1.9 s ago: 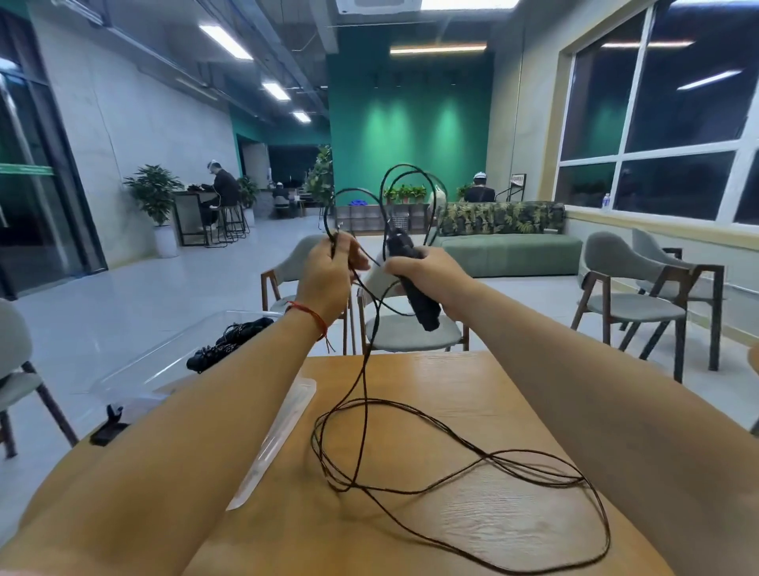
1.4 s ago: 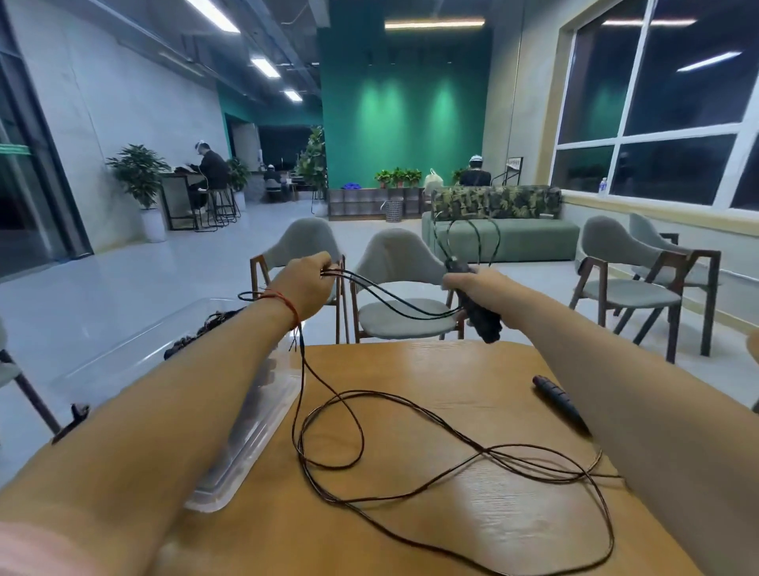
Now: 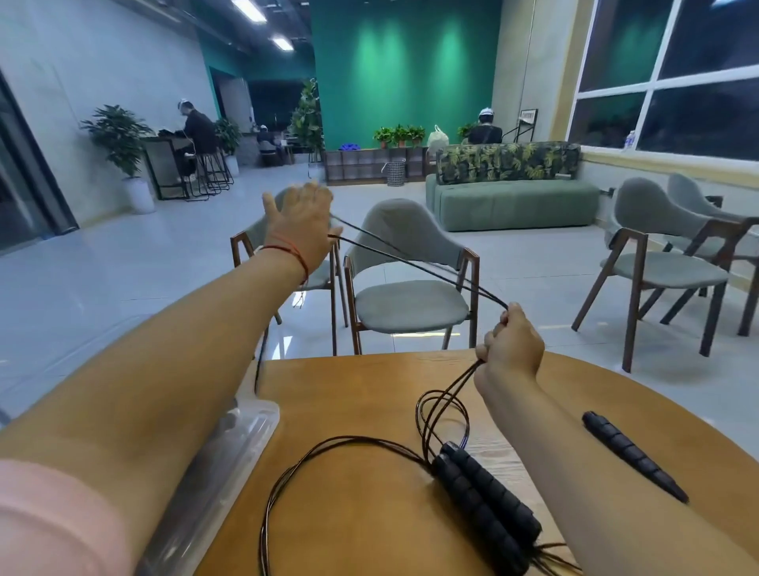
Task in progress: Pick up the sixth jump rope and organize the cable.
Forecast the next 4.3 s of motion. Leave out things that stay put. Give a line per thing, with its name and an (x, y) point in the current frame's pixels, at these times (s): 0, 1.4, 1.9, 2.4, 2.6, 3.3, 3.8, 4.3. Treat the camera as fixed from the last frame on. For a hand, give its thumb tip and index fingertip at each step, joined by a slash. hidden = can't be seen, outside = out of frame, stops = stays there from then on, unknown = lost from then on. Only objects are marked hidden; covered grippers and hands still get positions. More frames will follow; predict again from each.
black jump rope with foam handles: (477, 493) (473, 496) (466, 504) (463, 512) (458, 495) (398, 413) (387, 393) (381, 411)
left hand: (336, 224)/(322, 197) (339, 289)/(332, 227) (321, 328)/(345, 289) (383, 435)/(363, 453) (412, 494)/(398, 501) (371, 380)/(372, 385) (359, 362)/(359, 364) (373, 382)/(385, 371)
right hand: (506, 316)/(505, 329) (420, 348)/(420, 332) (427, 380)/(428, 374) (454, 468)/(458, 445) (433, 423)/(439, 423) (404, 392)/(405, 380) (417, 351)/(412, 350) (384, 372)/(389, 364)

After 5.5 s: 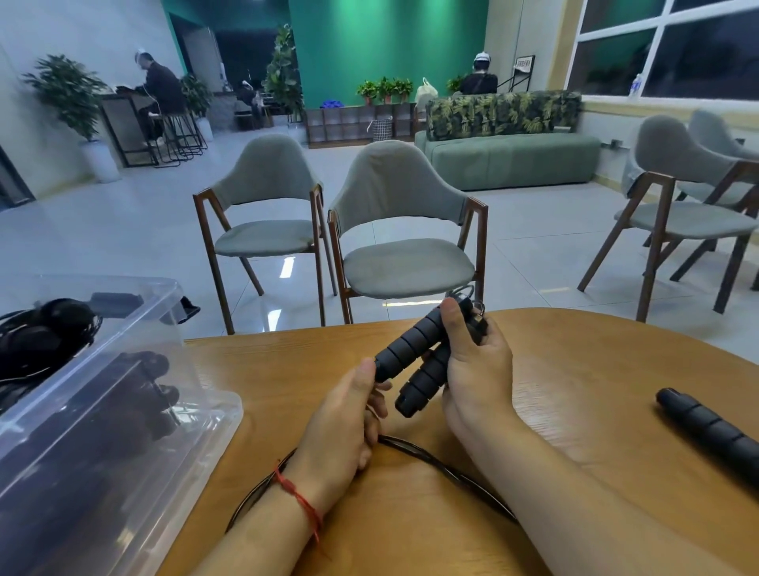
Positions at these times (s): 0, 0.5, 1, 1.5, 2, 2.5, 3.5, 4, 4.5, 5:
black jump rope with foam handles: (429, 353) (434, 352) (410, 365) (409, 371) (407, 367) (359, 371) (312, 367) (264, 345) (299, 353) (407, 413)
left hand: (372, 357)/(396, 387) (415, 400)/(415, 397) (414, 409)/(390, 348) (419, 413)/(390, 360) (407, 427)/(379, 349) (351, 413)/(343, 369) (346, 374)/(356, 340) (303, 338)/(299, 320) (326, 325)/(312, 338) (403, 388)/(419, 381)
right hand: (450, 301)/(448, 310) (454, 300)/(455, 308) (454, 313)/(413, 322) (457, 309)/(417, 319) (412, 320)/(403, 324) (398, 322)/(423, 321) (355, 373)/(361, 399) (372, 375)/(402, 407) (401, 355)/(442, 369) (353, 357)/(390, 368)

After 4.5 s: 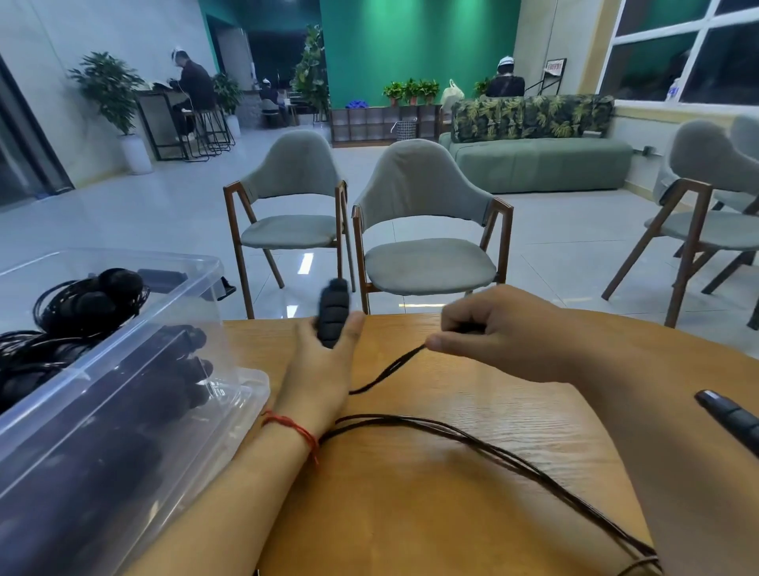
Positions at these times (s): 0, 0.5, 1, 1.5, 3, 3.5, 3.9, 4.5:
black jump rope with foam handles: (331, 333) (434, 394) (432, 407) (375, 349) (398, 377) (433, 414) (402, 368) (324, 321)
left hand: (355, 310)/(339, 323) (430, 373)/(444, 368) (412, 388)/(436, 336) (348, 344)/(380, 351) (380, 344)/(395, 377) (456, 451)/(425, 328) (426, 394)/(376, 308) (327, 312)/(341, 318)
right hand: (429, 340)/(469, 356) (384, 337)/(419, 350) (424, 359)/(417, 367) (384, 356)/(374, 357) (389, 336)/(406, 351) (406, 367)/(430, 375) (410, 358)/(416, 360) (383, 345)/(395, 364)

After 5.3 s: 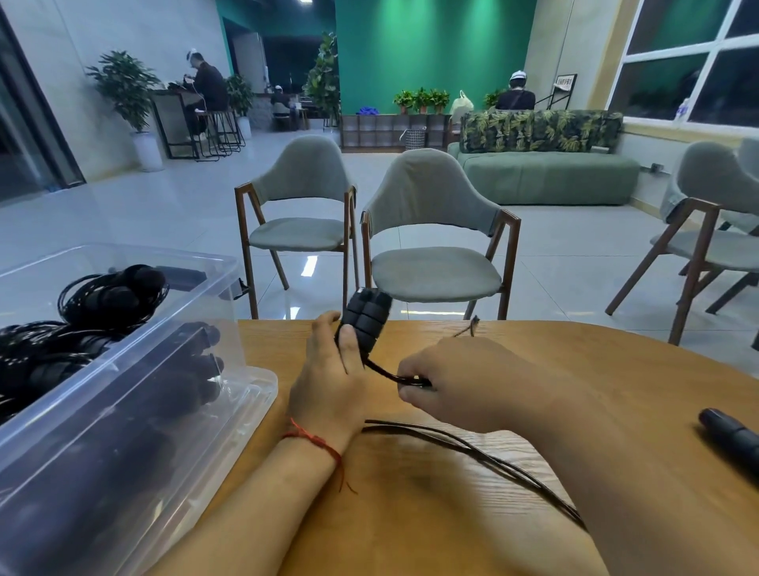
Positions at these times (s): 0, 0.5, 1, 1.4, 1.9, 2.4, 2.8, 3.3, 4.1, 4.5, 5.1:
black jump rope with foam handles: (359, 333) (424, 381) (442, 417) (414, 367) (339, 327) (355, 326) (327, 318) (307, 309) (156, 63) outside outside
left hand: (344, 329)/(338, 312) (418, 377)/(428, 370) (450, 442)/(442, 345) (426, 383)/(418, 333) (349, 321)/(354, 329) (375, 329)/(346, 303) (331, 310)/(335, 314) (317, 303)/(315, 305) (173, 62)/(163, 95) outside outside
right hand: (398, 384)/(400, 388) (408, 348)/(426, 344) (427, 384)/(437, 373) (443, 375)/(431, 369) (404, 355)/(402, 373) (414, 330)/(420, 371) (465, 310)/(453, 313) (515, 315)/(512, 321) (594, 263)/(597, 275) (710, 263)/(756, 289) outside

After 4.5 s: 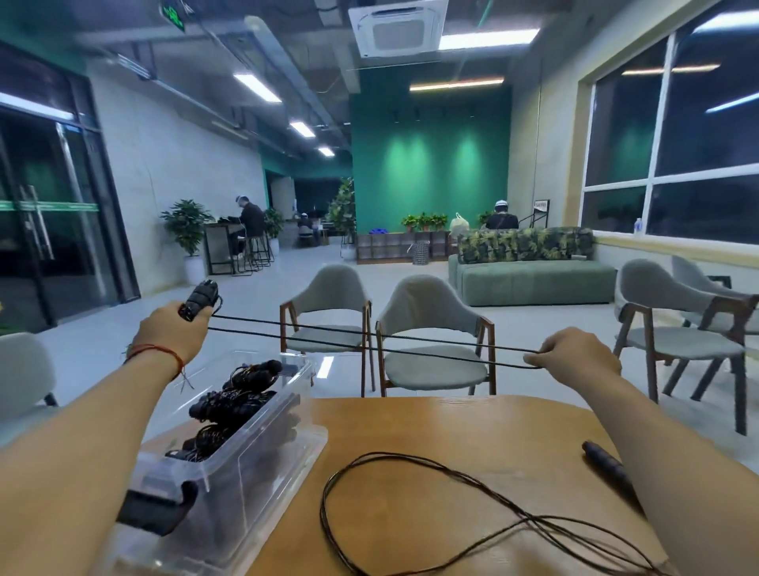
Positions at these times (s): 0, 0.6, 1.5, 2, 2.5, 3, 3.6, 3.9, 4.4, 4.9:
black jump rope with foam handles: (197, 304) (199, 339) (315, 309) (389, 337) (395, 370) (378, 394) (370, 387) (398, 401) (412, 422) (416, 413)
left hand: (206, 310)/(196, 320) (204, 347)/(197, 351) (325, 313)/(314, 306) (399, 344)/(389, 335) (402, 372)/(399, 366) (371, 378)/(387, 393) (376, 382)/(367, 385) (397, 395)/(395, 387) (424, 429)/(420, 407) (420, 420)/(414, 394)
right hand: (528, 353)/(546, 364) (552, 330)/(570, 347) (492, 355)/(488, 362) (420, 360)/(417, 337) (405, 379)/(392, 381) (400, 402)/(398, 407) (399, 402)/(404, 408) (405, 392)/(409, 397) (414, 401)/(416, 407) (415, 400)/(419, 403)

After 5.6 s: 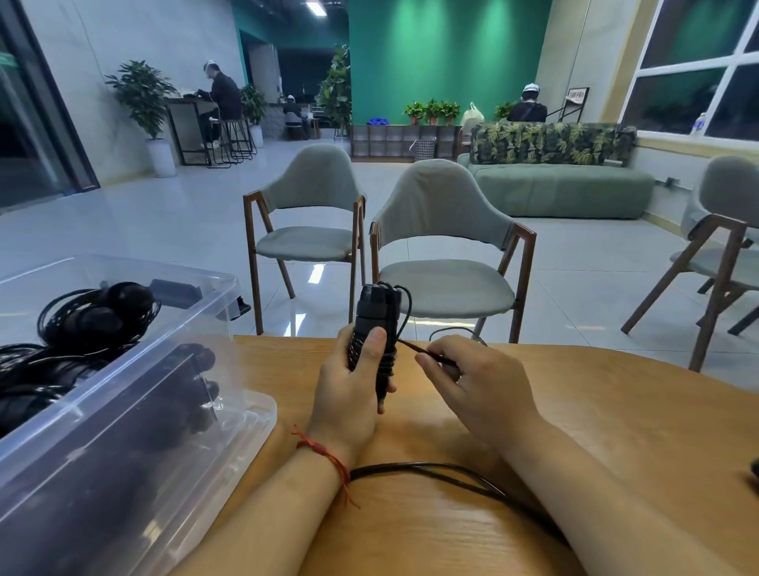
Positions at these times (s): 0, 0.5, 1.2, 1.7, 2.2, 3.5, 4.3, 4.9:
black jump rope with foam handles: (375, 338) (371, 337) (446, 414) (437, 388) (364, 340) (416, 397) (437, 387) (375, 351)
left hand: (377, 330)/(386, 331) (362, 335)/(366, 321) (470, 436)/(452, 378) (437, 391)/(444, 351) (353, 323)/(372, 326) (441, 406)/(427, 364) (439, 399)/(443, 350) (363, 326)/(378, 323)
right hand: (422, 358)/(427, 360) (411, 361)/(415, 358) (434, 354)/(442, 357) (437, 373)/(443, 375) (417, 361)/(419, 363) (409, 387)/(445, 382) (445, 340)/(444, 371) (413, 368)/(392, 333)

